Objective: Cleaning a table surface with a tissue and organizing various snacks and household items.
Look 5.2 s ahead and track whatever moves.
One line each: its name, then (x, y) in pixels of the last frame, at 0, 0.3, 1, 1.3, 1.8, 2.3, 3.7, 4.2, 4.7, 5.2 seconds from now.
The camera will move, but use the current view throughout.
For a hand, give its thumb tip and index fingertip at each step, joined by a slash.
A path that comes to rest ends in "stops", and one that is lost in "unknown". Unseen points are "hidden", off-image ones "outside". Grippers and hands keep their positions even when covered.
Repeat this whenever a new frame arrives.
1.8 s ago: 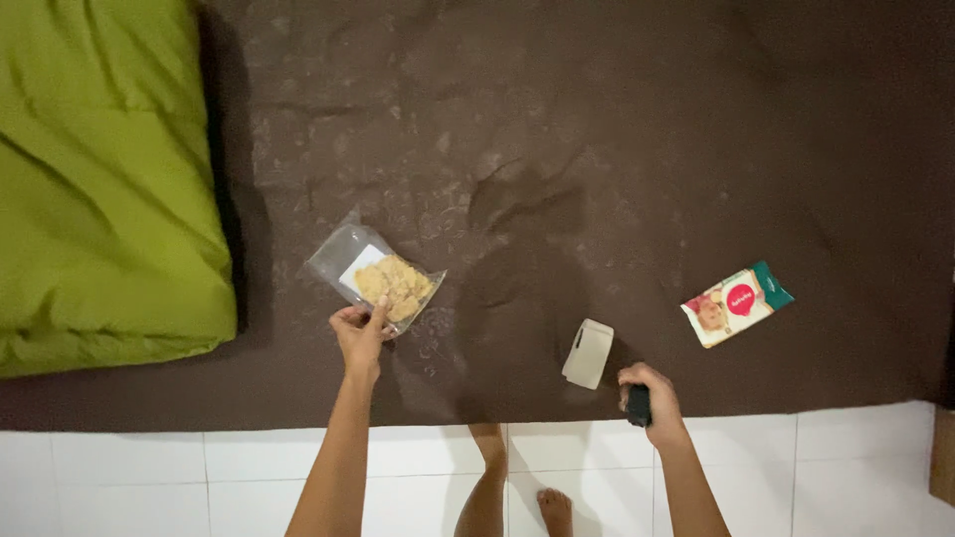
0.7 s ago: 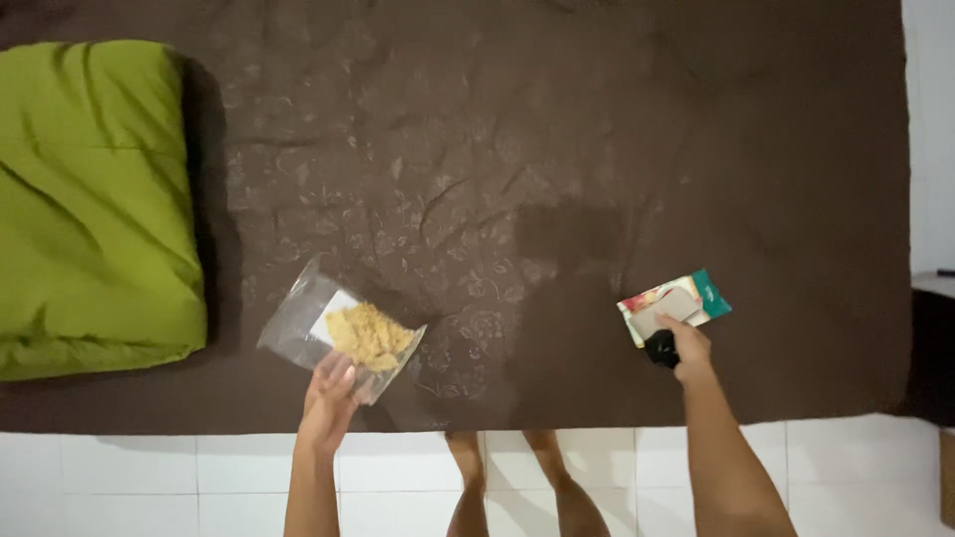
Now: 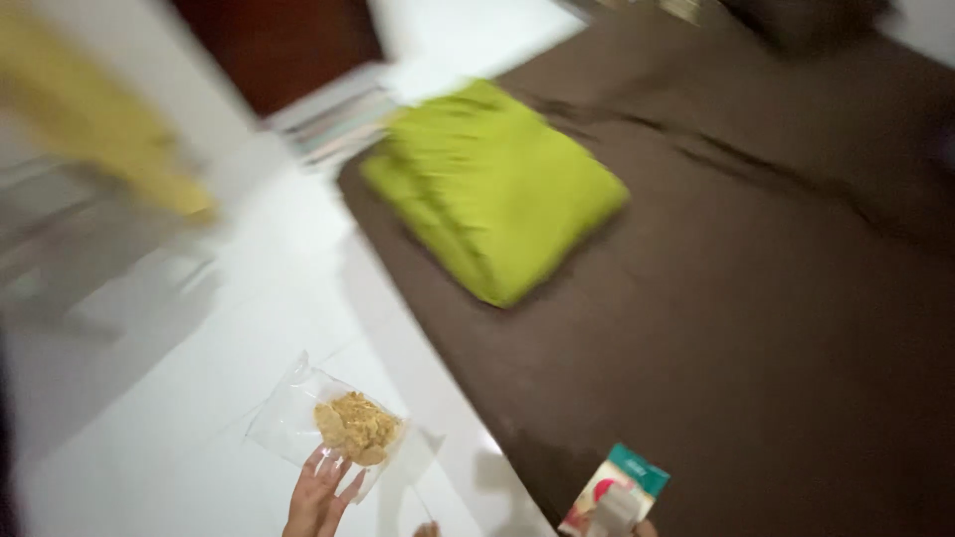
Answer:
clear bag of chips: (334, 424) (127, 531) outside outside outside outside outside outside outside outside
black computer mouse: hidden hidden hidden (44, 308) outside outside outside outside stops
beige rectangular case: (543, 486) (457, 432) (113, 351) outside outside outside outside stops
pack of baby wipes: (536, 469) (443, 409) (83, 344) outside outside outside outside stops
left hand: (338, 468)/(326, 447) outside outside outside outside outside outside outside outside outside

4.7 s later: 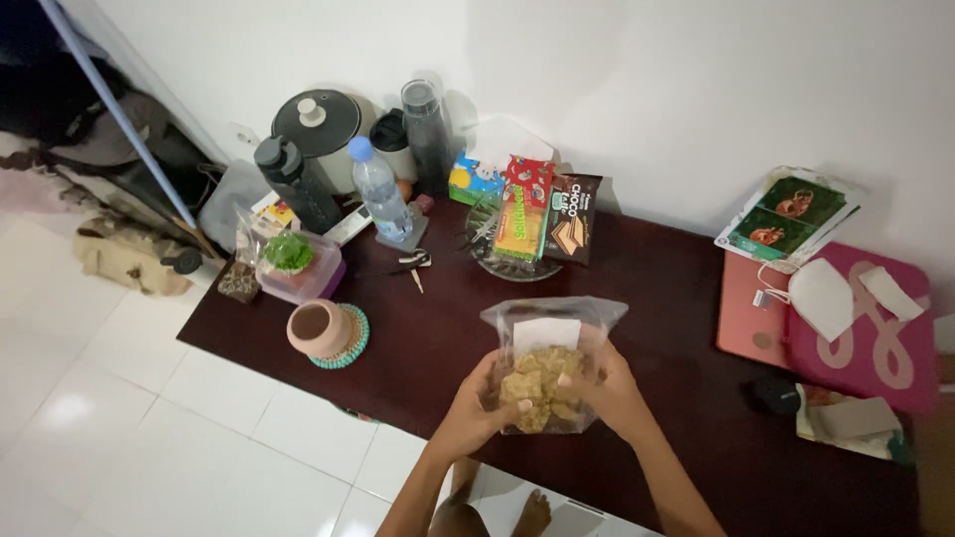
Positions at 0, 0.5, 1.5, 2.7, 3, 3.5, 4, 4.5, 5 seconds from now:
clear bag of chips: (549, 367) (513, 353) (470, 371) (464, 315) (453, 321) (477, 246) (469, 210) stops
red and yellow snack pack: (524, 209) (524, 209) (524, 209) (524, 209) (524, 209) (524, 209) (524, 209) (521, 199) (528, 175)
left hand: (531, 402)/(524, 354) (491, 333)/(490, 349) (463, 341)/(464, 341) (414, 303)/(463, 288) (451, 287)/(463, 283) (448, 201)/(452, 207) (483, 227)/(467, 227) (470, 229)/(447, 222) (472, 228)/(452, 218)
right hand: (558, 376)/(565, 329) (538, 351)/(538, 335) (515, 381)/(495, 334) (481, 356)/(492, 329) (466, 346)/(472, 322) (498, 248)/(501, 259) (499, 213)/(506, 222) (487, 251)/(537, 205) (502, 217)/(549, 184)

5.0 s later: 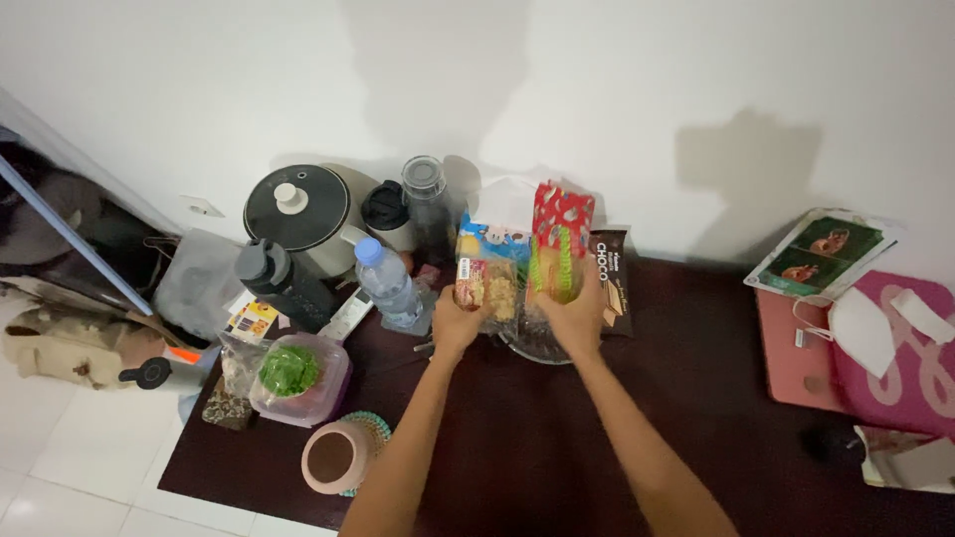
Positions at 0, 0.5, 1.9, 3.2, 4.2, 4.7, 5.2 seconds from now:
clear bag of chips: (488, 289) (538, 296) (533, 292) (533, 292) hidden hidden hidden
red and yellow snack pack: (557, 248) (592, 223) (563, 264) (581, 269) (583, 270) (587, 272) (592, 269)
brown chocolate wafer pack: (609, 279) hidden (611, 268) (665, 263) (528, 273) stops
left hand: (492, 304)/(464, 290) (532, 306)/(506, 288) (582, 331)/(517, 274) (578, 323)/(564, 273) (516, 293)/(497, 285) (524, 300)/(495, 285) (527, 301)/(497, 287)
right hand: (536, 300)/(581, 255) (576, 291)/(624, 232) (607, 310)/(633, 285) (682, 299)/(694, 288) (562, 330)/(601, 277) (560, 336)/(602, 277) (580, 319)/(608, 285)

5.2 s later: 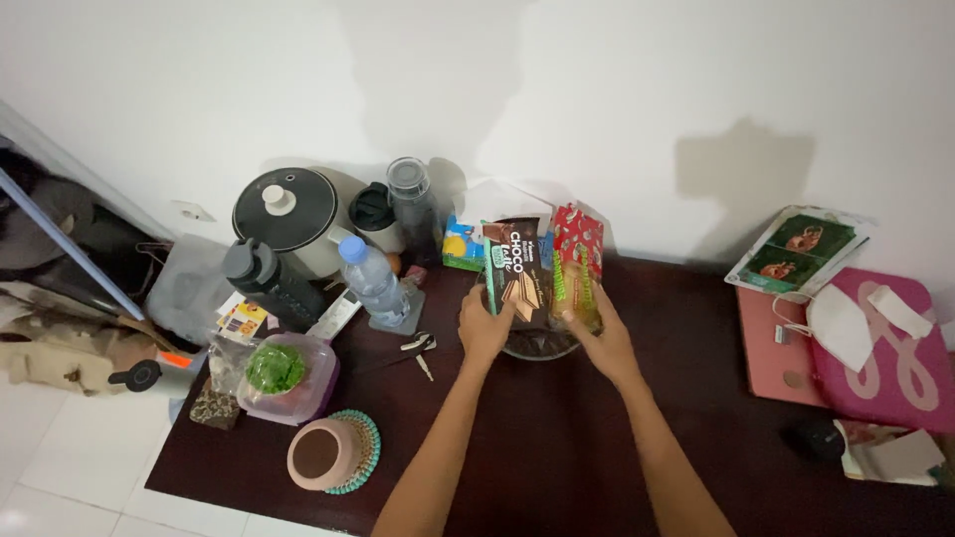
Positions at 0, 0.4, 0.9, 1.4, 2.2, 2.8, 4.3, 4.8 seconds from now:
pink cup with teal coaster: (330, 453) (330, 453) (330, 453) (330, 453) (334, 457) (359, 413) stops
left hand: (513, 299)/(484, 287) (508, 305)/(483, 288) (511, 307)/(477, 285) (482, 432)/(439, 396) (377, 475)/(291, 469) (401, 451)/(334, 447) outside outside
right hand: (563, 316)/(592, 283) (576, 320)/(584, 283) (588, 318)/(591, 285) (569, 336)/(607, 297) (493, 507)/(504, 462) (523, 498)/(529, 469) outside outside

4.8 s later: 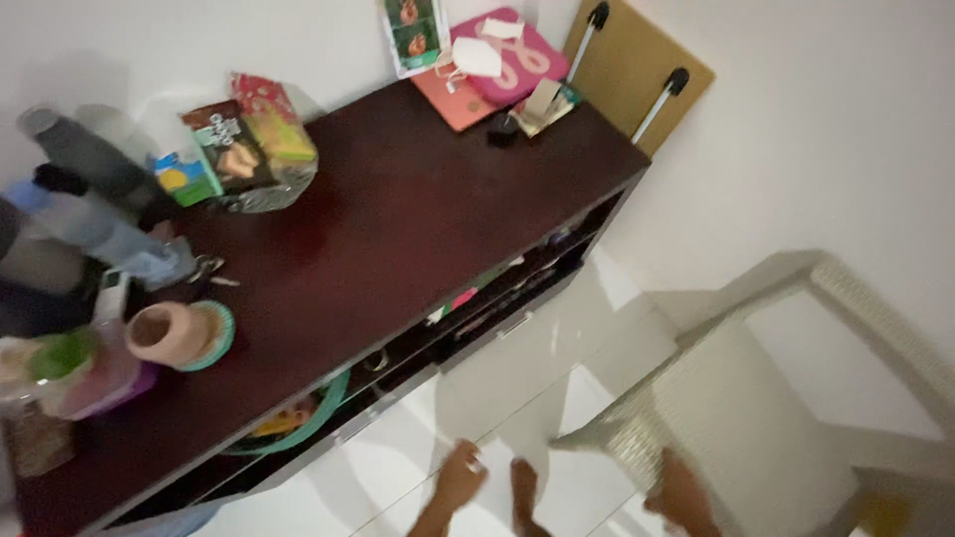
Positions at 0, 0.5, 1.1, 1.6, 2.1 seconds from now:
pale plastic armchair: (768, 418) (717, 386) (644, 350) (650, 335) (650, 335)
left hand: (481, 458)/(481, 446) (590, 418)/(559, 446) (498, 357)/(495, 361) (502, 324)/(500, 340) (745, 497)/(720, 424)

